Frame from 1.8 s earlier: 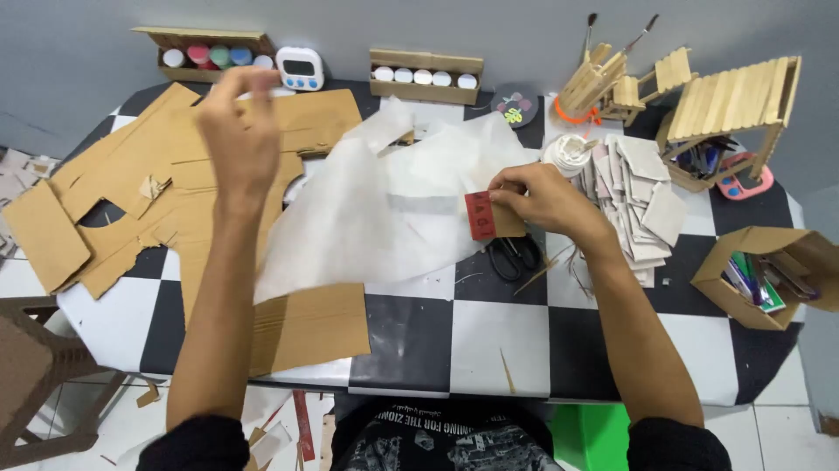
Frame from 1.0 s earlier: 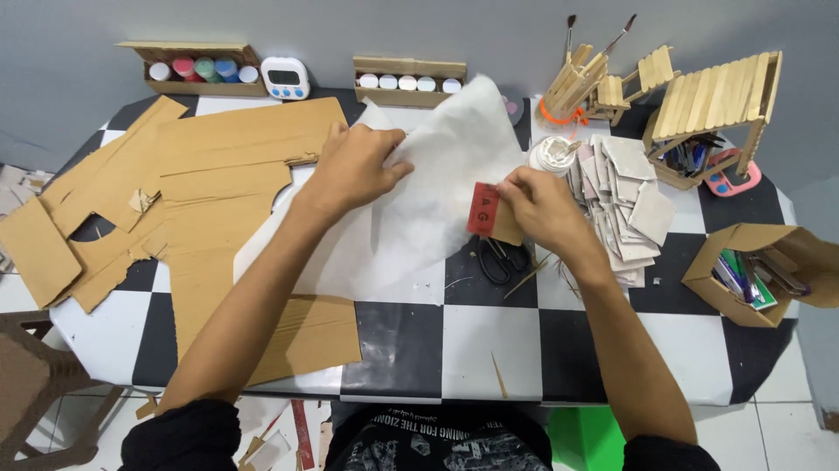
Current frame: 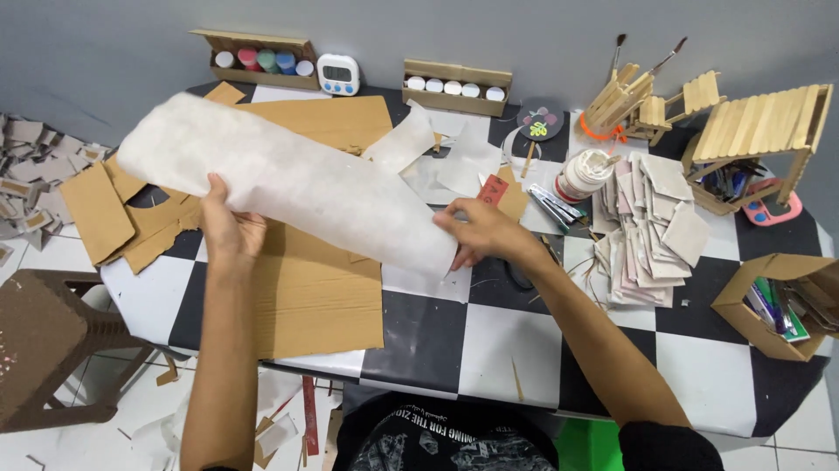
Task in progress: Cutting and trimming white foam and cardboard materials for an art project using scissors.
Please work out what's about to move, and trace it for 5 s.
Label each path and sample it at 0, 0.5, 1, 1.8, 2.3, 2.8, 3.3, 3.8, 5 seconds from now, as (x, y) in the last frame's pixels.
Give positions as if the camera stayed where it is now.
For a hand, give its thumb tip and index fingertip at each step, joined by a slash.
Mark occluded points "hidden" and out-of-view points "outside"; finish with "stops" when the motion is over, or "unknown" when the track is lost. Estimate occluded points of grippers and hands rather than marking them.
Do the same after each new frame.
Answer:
white foam sheet: (288, 181) (337, 188) (335, 192) (340, 194) (345, 189) (342, 189) (343, 190) (355, 190) (361, 185)
black-handled scissors: (515, 272) (515, 272) (528, 248) (564, 249) (533, 208) (531, 191) (558, 194) (534, 182) (562, 239)
left hand: (209, 172)/(230, 167) (295, 279)/(284, 291) (456, 168)/(438, 164) (448, 153)/(444, 148) (449, 140)/(445, 144) (434, 136)/(431, 125) (463, 222)/(467, 205) (457, 207)/(461, 252) (467, 160)/(475, 179)
right hand: (434, 214)/(443, 218) (477, 214)/(489, 155) (525, 268)/(533, 241) (574, 285)/(546, 255) (496, 233)/(518, 200) (499, 213)/(516, 203) (518, 222)/(536, 200) (494, 202)/(510, 183) (524, 271)/(526, 252)

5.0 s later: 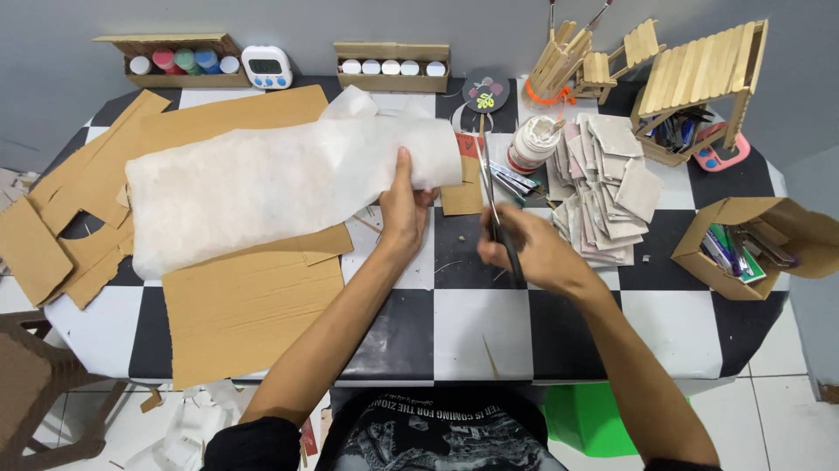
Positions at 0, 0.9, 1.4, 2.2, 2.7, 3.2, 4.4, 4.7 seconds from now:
black-handled scissors: (496, 218) (469, 238) (474, 232) (474, 233) (475, 232) (474, 234) (472, 222) (472, 219)
left hand: (403, 144)/(418, 163) (413, 148)/(432, 182) (436, 162)/(441, 206) (440, 166)/(443, 209) (446, 173)/(448, 219) (444, 174)/(449, 217) (450, 186)/(455, 230) (455, 189)/(457, 231)
right hand: (473, 252)/(477, 231) (459, 253)/(451, 245) (462, 243)/(455, 239) (462, 238)/(458, 244) (462, 237)/(458, 244) (460, 237)/(456, 249) (456, 216)/(452, 237) (455, 210)/(452, 236)

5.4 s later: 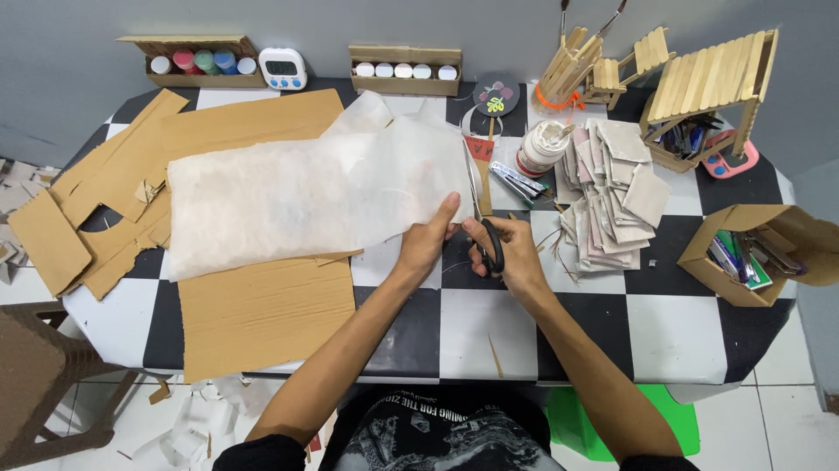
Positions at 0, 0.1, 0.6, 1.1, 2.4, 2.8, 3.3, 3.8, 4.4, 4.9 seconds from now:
left hand: (459, 196)/(460, 234) (460, 195)/(460, 235) (461, 203)/(459, 238) (465, 208)/(462, 245) (431, 125)/(433, 171) (466, 119)/(459, 138) (462, 116)/(464, 127) (451, 113)/(457, 112) (451, 118)/(456, 117) (448, 117)/(451, 126)
right hand: (463, 217)/(468, 245) (464, 219)/(470, 243) (460, 219)/(465, 246) (457, 215)/(470, 246) (472, 225)/(473, 221) (478, 223)/(480, 216) (481, 228)/(473, 219) (479, 228)/(473, 230) (469, 232)/(468, 227) (470, 233)/(470, 218)

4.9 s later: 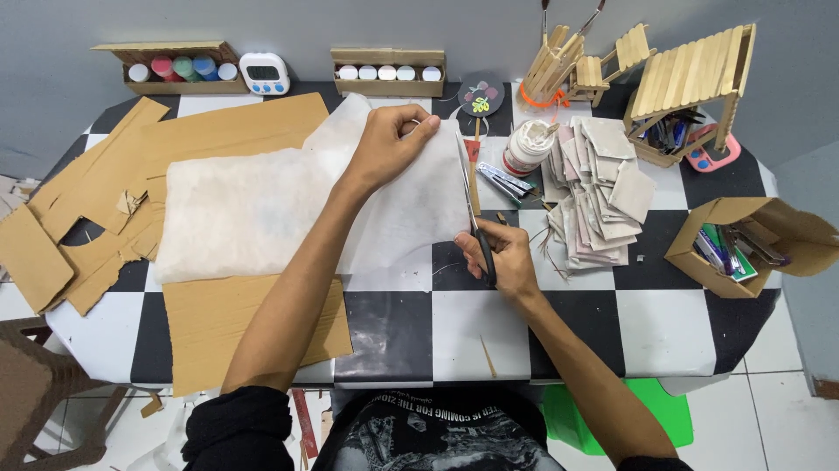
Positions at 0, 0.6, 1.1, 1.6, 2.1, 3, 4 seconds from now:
black-handled scissors: (476, 229) (480, 225) (480, 219) (481, 218) (481, 215) (480, 183) (476, 195)
left hand: (431, 121)/(435, 130) (440, 119)/(445, 132) (447, 123)/(449, 135) (450, 130)/(452, 141) (450, 132)/(451, 143) (424, 113)/(429, 127) (404, 130)/(406, 134)
right hand: (458, 236)/(458, 221) (462, 230)/(460, 218) (462, 225)/(460, 215) (461, 221)/(461, 211) (463, 218)/(463, 211) (446, 205)/(469, 178) (451, 209)/(469, 185)

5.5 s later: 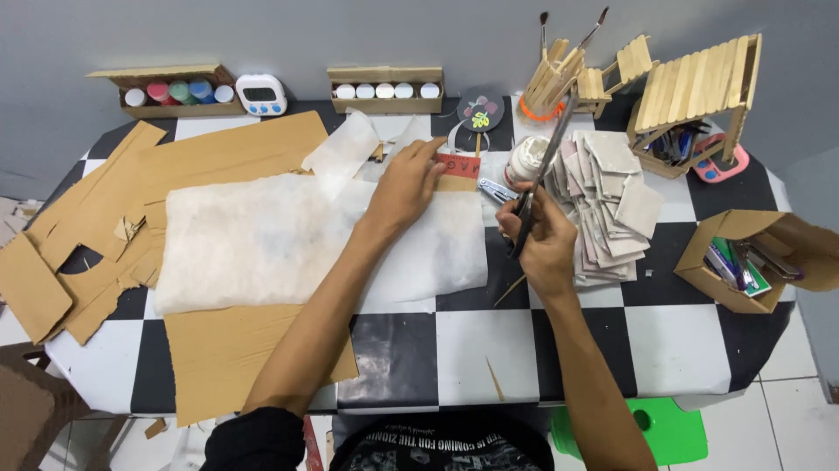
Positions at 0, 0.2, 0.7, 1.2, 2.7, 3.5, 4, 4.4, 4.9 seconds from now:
white foam sheet: (319, 243) (319, 243) (319, 243) (319, 243) (315, 244) (312, 240) (326, 235) (349, 228) (377, 189)
small cardboard piece with red tape: (456, 173) (461, 174) (453, 205) (457, 257) (432, 267) (331, 331) stops
black-handled scissors: (532, 194) (511, 205) (537, 195) (483, 212) (492, 216) (504, 214) (501, 190) (404, 174) (450, 150)
left hand: (443, 163)/(445, 141) (458, 182)/(448, 157) (456, 201)/(454, 171) (455, 254)/(456, 235) (442, 259)/(437, 238) (368, 205)/(373, 234) (342, 193)/(342, 191) (369, 167)/(355, 136) (207, 200)/(320, 188)
right hand: (497, 213)/(515, 183) (483, 224)/(503, 196) (498, 206)/(522, 183) (475, 240)/(482, 207) (472, 237)/(489, 212) (472, 226)/(494, 200) (467, 212)/(491, 184) (388, 198)/(387, 166) (418, 181)/(436, 150)

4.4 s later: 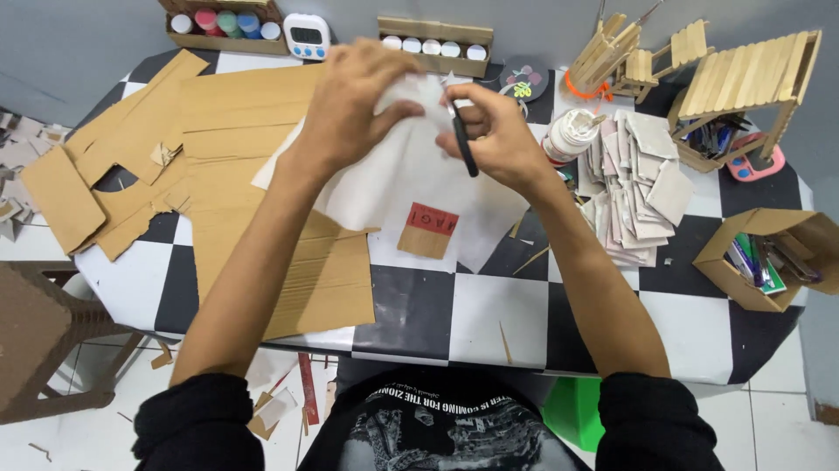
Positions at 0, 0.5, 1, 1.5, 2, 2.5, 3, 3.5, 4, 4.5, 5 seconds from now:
white foam sheet: (393, 170) (425, 134) (398, 99) (398, 99) (386, 113) (405, 159) (383, 160) (379, 159) (388, 181) (383, 169) (347, 165)
black-handled scissors: (458, 120) (510, 98) (515, 114) (516, 117) (518, 122) (524, 123) (518, 146) (493, 168) (506, 197) (523, 168) (490, 191)
left hand: (426, 107)/(418, 73) (265, 119)/(370, 127) (293, 23)/outside outside (299, 72)/(278, 61) (365, 180)/(362, 153) (397, 193)/(349, 159) (380, 179)/(391, 182) (371, 203)/(349, 175) (338, 170)/(334, 153) (325, 185)/(327, 179)
right hand: (438, 143)/(442, 110) (474, 126)/(494, 98) (487, 147)/(498, 115) (485, 144)/(499, 110) (492, 153)/(502, 128) (488, 143)/(505, 122) (488, 168)/(503, 147) (460, 198)/(473, 168) (478, 231)/(486, 202) (489, 196)/(505, 168) (462, 218)/(473, 191)

